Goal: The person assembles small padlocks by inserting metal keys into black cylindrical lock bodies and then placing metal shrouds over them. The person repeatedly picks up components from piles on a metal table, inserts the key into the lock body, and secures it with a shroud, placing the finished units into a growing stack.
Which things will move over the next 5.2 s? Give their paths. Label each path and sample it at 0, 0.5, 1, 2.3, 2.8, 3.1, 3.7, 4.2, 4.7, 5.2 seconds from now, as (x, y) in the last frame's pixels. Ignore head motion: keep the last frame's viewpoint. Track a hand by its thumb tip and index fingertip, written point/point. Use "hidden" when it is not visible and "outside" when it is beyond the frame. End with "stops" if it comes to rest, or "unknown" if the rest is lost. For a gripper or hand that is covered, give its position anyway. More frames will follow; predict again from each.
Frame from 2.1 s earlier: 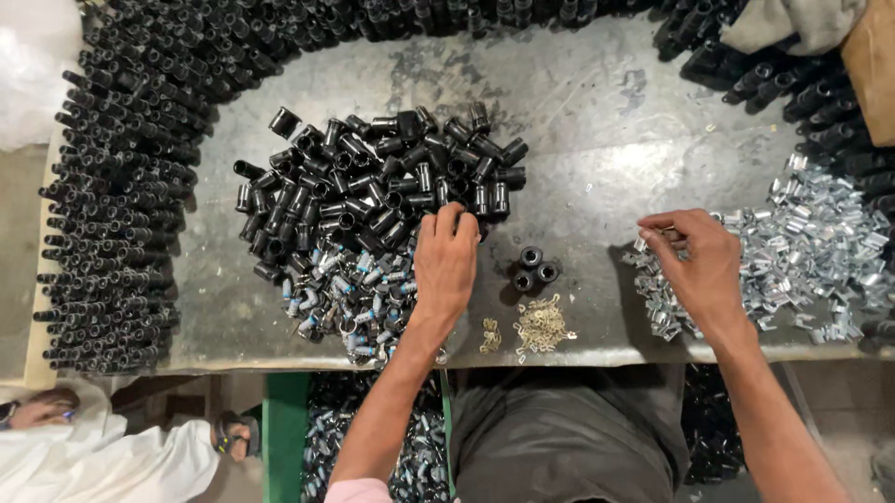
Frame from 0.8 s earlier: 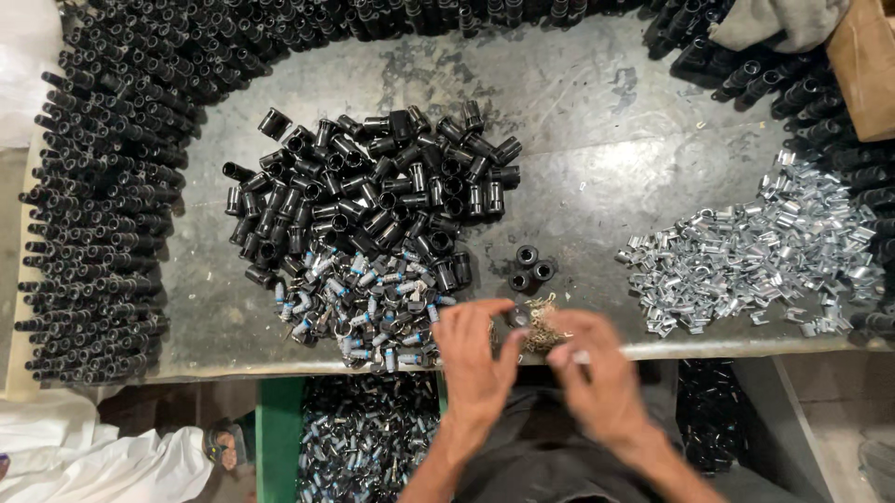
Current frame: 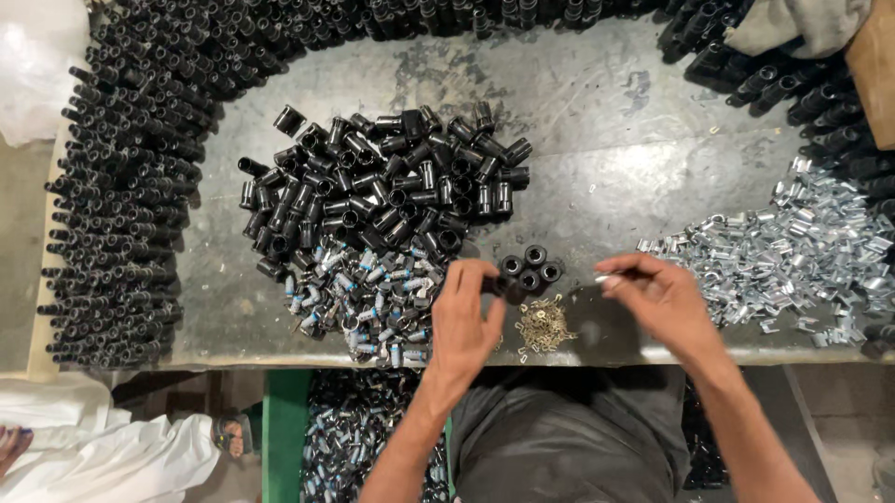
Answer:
black cylindrical lock body: (498, 285) (523, 309) (533, 339) (504, 279) stops
black cylindrical lock body: hidden hidden hidden (510, 318) (500, 329) (511, 331) (480, 256) stops
black cylindrical lock body: hidden hidden hidden hidden hidden hidden hidden (495, 305) (515, 328) (517, 345)
small silver metal shroud: (604, 279) (533, 306) (534, 339) hidden hidden hidden hidden hidden hidden hidden
small silver metal shroud: hidden hidden hidden hidden hidden hidden hidden (570, 299) (522, 317) (516, 345)
left hand: (494, 298)/(490, 272) (521, 334)/(531, 293) (528, 352)/(533, 323) (513, 333)/(512, 302) (517, 334)/(508, 314) (521, 338)/(509, 326) (464, 253)/(451, 228) (493, 317)/(491, 290) (519, 332)/(511, 311) (521, 354)/(509, 328)
right hand: (610, 281)/(600, 266) (551, 326)/(538, 310) (559, 366)/(549, 330) (548, 324)/(537, 311) (534, 328)/(531, 316) (533, 344)/(532, 324) (630, 258)/(635, 247) (577, 301)/(572, 289) (533, 336)/(529, 318) (537, 375)/(535, 336)

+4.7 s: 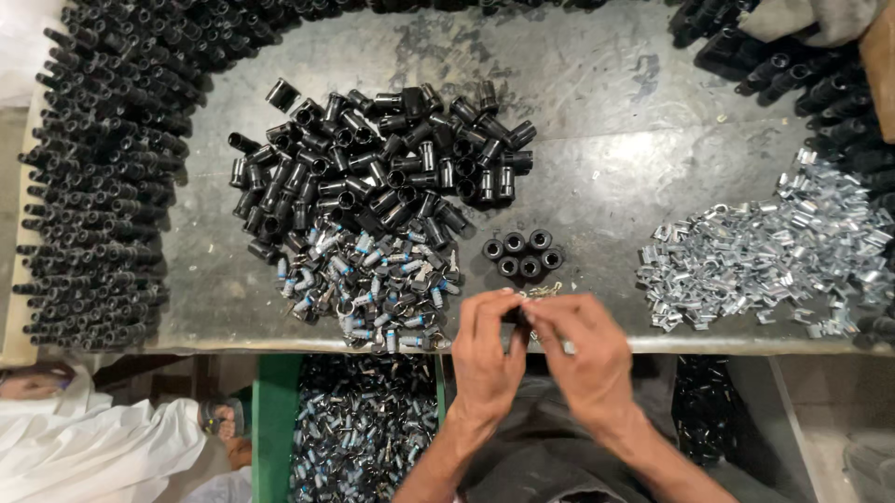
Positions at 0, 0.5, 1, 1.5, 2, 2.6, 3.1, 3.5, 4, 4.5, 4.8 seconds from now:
black cylindrical lock body: (517, 314) (518, 331) (486, 262) stops
black cylindrical lock body: hidden hidden hidden (483, 288) (515, 315) (490, 284) stops
black cylindrical lock body: hidden hidden hidden hidden hidden hidden (456, 220) (514, 292) (513, 316) (444, 245) (449, 241)
small silver metal shroud: (524, 303) (517, 331) hidden hidden hidden hidden hidden hidden hidden hidden hidden
small silver metal shroud: hidden hidden hidden (620, 264) (524, 308) hidden hidden hidden hidden hidden hidden
small silver metal shroud: hidden hidden hidden hidden hidden hidden (656, 214) (534, 295) (526, 314) hidden hidden
left hand: (520, 319)/(513, 297) (521, 341)/(510, 315) (453, 253)/(459, 228) (485, 304)/(489, 272) (518, 325)/(511, 299) (479, 288)/(459, 268) (470, 236)/(456, 211) (512, 310)/(510, 279) (511, 330)/(528, 298) (447, 255)/(451, 229) (452, 248)/(457, 223)
right hand: (535, 323)/(532, 304) (537, 362)/(536, 323) (634, 252)/(642, 246) (623, 267)/(616, 255) (535, 321)/(528, 302) (653, 227)/(661, 211) (662, 224)/(657, 213) (546, 303)/(537, 291) (545, 330)/(528, 314) (627, 246)/(641, 234) (633, 244)/(641, 231)

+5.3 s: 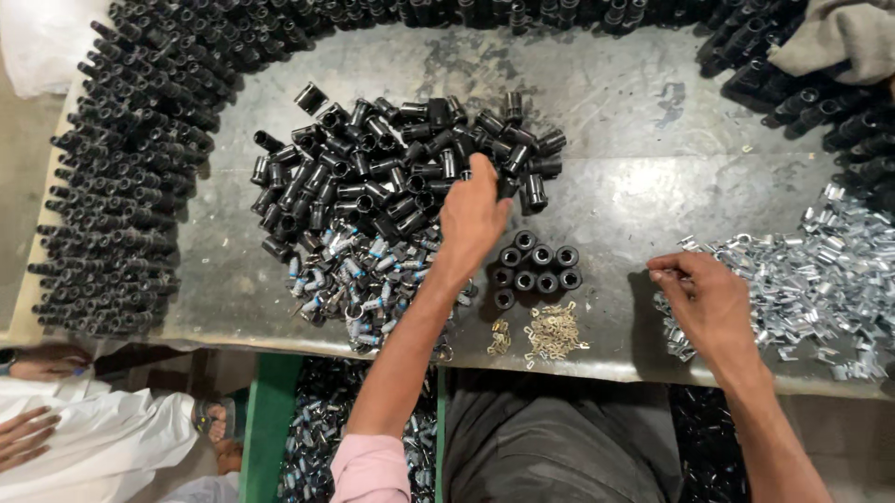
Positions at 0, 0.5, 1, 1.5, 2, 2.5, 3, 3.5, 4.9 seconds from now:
black cylindrical lock body: hidden (528, 279) (545, 332) (551, 379) (507, 261) (524, 261) stops
black cylindrical lock body: hidden hidden hidden hidden hidden (490, 188) (542, 315) (517, 342) hidden
small silver metal shroud: (653, 271) (576, 299) (562, 334) hidden hidden hidden hidden hidden hidden
small silver metal shroud: hidden hidden hidden hidden hidden (684, 251) (560, 319) hidden hidden
left hand: (512, 196)/(491, 169) (523, 309)/(534, 277) (540, 334)/(537, 304) (538, 388)/(550, 353) (480, 259)/(490, 227) (488, 199)/(472, 178) (536, 327)/(528, 297) (535, 365)/(517, 326) (553, 325)/(554, 289)
right hand: (661, 274)/(654, 260) (592, 303)/(580, 290) (576, 338)/(573, 325) (556, 391)/(549, 367) (681, 246)/(688, 231) (687, 248)/(675, 241) (574, 335)/(566, 318) (520, 389)/(523, 355) (664, 270)/(662, 252)

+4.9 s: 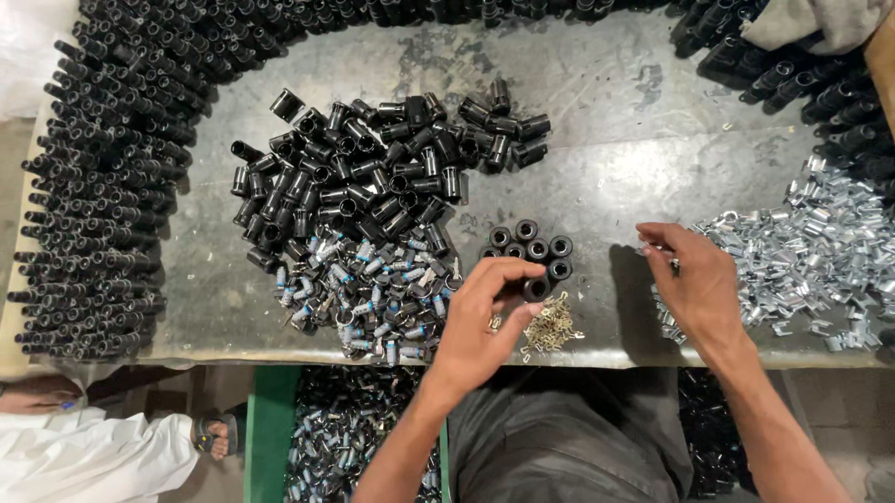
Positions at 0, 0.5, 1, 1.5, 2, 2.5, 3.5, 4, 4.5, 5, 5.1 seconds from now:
black cylindrical lock body: (536, 289) (537, 309) (533, 324) (531, 321) (514, 330) (533, 334) (484, 253) stops
black cylindrical lock body: hidden hidden hidden hidden hidden hidden hidden (551, 275) (549, 306) (538, 318) (537, 318)
small silver metal shroud: (643, 245) (548, 308) (562, 306) (544, 317) hidden hidden hidden hidden hidden hidden hidden
small silver metal shroud: hidden hidden hidden hidden hidden hidden hidden (596, 270) (562, 303) (552, 316) (551, 315)
left hand: (536, 308)/(536, 271) (538, 339)/(542, 287) (532, 340)/(530, 303) (523, 339)/(523, 305) (508, 340)/(506, 311) (528, 344)/(528, 318) (527, 140)/(543, 115) (544, 296)/(549, 261) (536, 325)/(561, 290) (541, 337)/(559, 307) (545, 336)/(560, 304)
right hand: (646, 247)/(643, 229) (564, 326)/(557, 312) (571, 320)/(566, 303) (555, 330)/(548, 310) (520, 383)/(525, 334) (545, 341)/(554, 328) (630, 243)/(641, 239) (608, 277)/(601, 262) (584, 331)/(564, 309) (554, 350)/(550, 321) (556, 340)/(553, 314)

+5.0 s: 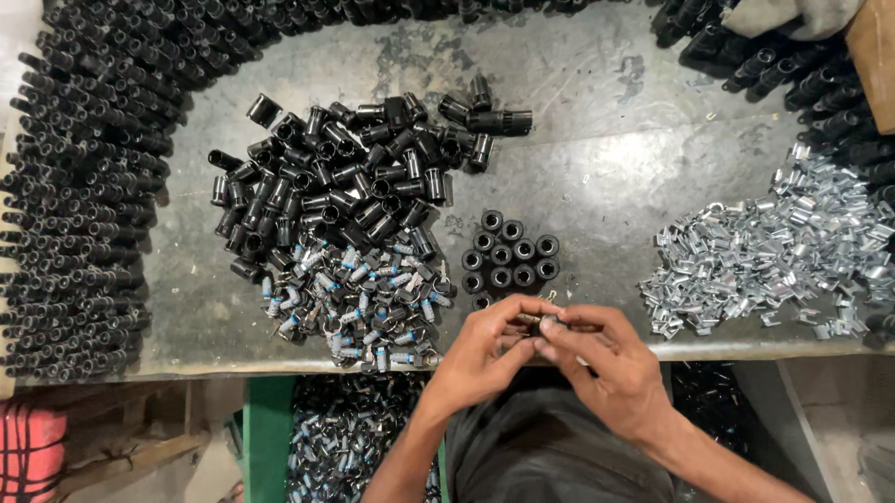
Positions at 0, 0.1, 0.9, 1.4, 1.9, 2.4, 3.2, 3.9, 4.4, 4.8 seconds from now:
black cylindrical lock body: (533, 323) (532, 323) (543, 210) (543, 210) (543, 210) (543, 210) (543, 210) (541, 230) stops
black cylindrical lock body: hidden hidden hidden hidden hidden (540, 276) (449, 252) (474, 230) stops
black cylindrical lock body: hidden hidden hidden hidden hidden hidden hidden (464, 135) (495, 231) (535, 284)
small silver metal shroud: hidden hidden hidden (631, 233) (578, 202) (553, 273) hidden hidden hidden hidden
left hand: (536, 343)/(553, 312) (541, 341)/(555, 308) (490, 155)/(478, 144) (496, 135)/(499, 125) (492, 142)/(508, 112) (532, 287)/(537, 254) (447, 272)/(448, 234) (467, 157)/(463, 131) (502, 248)/(500, 214) (532, 296)/(531, 261)
right hand: (550, 355)/(545, 326) (552, 346)/(548, 319) (602, 213)/(607, 201) (637, 236)/(641, 226) (586, 204)/(585, 188) (565, 278)/(561, 263) (576, 228)/(580, 216) (558, 220)/(563, 210) (622, 267)/(625, 254) (589, 290)/(589, 269)

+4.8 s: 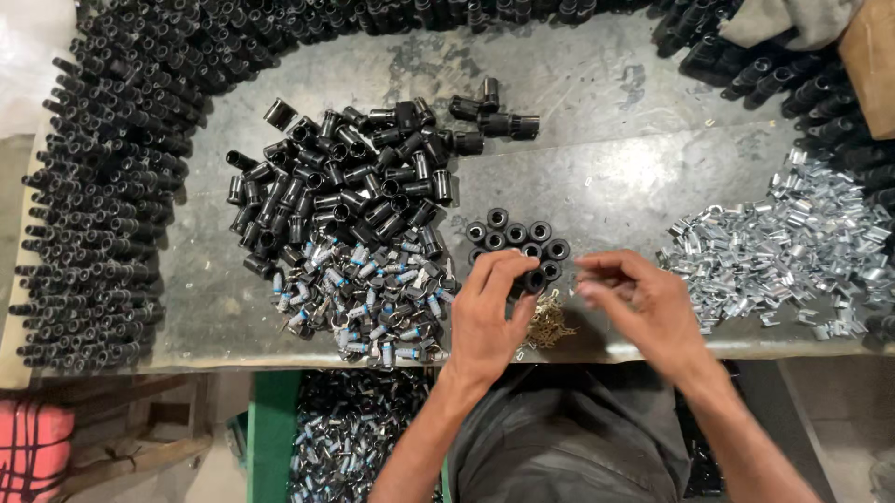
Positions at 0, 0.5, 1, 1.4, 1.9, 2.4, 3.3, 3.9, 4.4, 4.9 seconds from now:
black cylindrical lock body: (533, 281) (530, 293) (518, 210) (524, 215) stops
black cylindrical lock body: (524, 127) (524, 127) (524, 127) (537, 106) (531, 275) (531, 309) (512, 333) (483, 193) (506, 206) (506, 206)
small silver metal shroud: (579, 277) (538, 284) hidden hidden hidden hidden hidden hidden hidden hidden
small silver metal shroud: hidden hidden hidden hidden (591, 270) (541, 307) hidden hidden hidden hidden
left hand: (530, 294)/(530, 260) (536, 308)/(529, 278) (491, 213)/(491, 195) (542, 121)/(547, 88) (535, 288)/(529, 256) (530, 323)/(532, 288) (520, 345)/(511, 312) (488, 211)/(488, 179) (454, 221)/(471, 203) (475, 259)/(481, 228)
right hand: (587, 290)/(587, 270) (539, 318)/(543, 285) (532, 212)/(529, 192) (633, 278)/(637, 265) (596, 273)/(596, 257) (551, 318)/(545, 301) (522, 355)/(518, 320) (572, 310)/(564, 282) (605, 309)/(594, 292) (514, 293)/(504, 267)

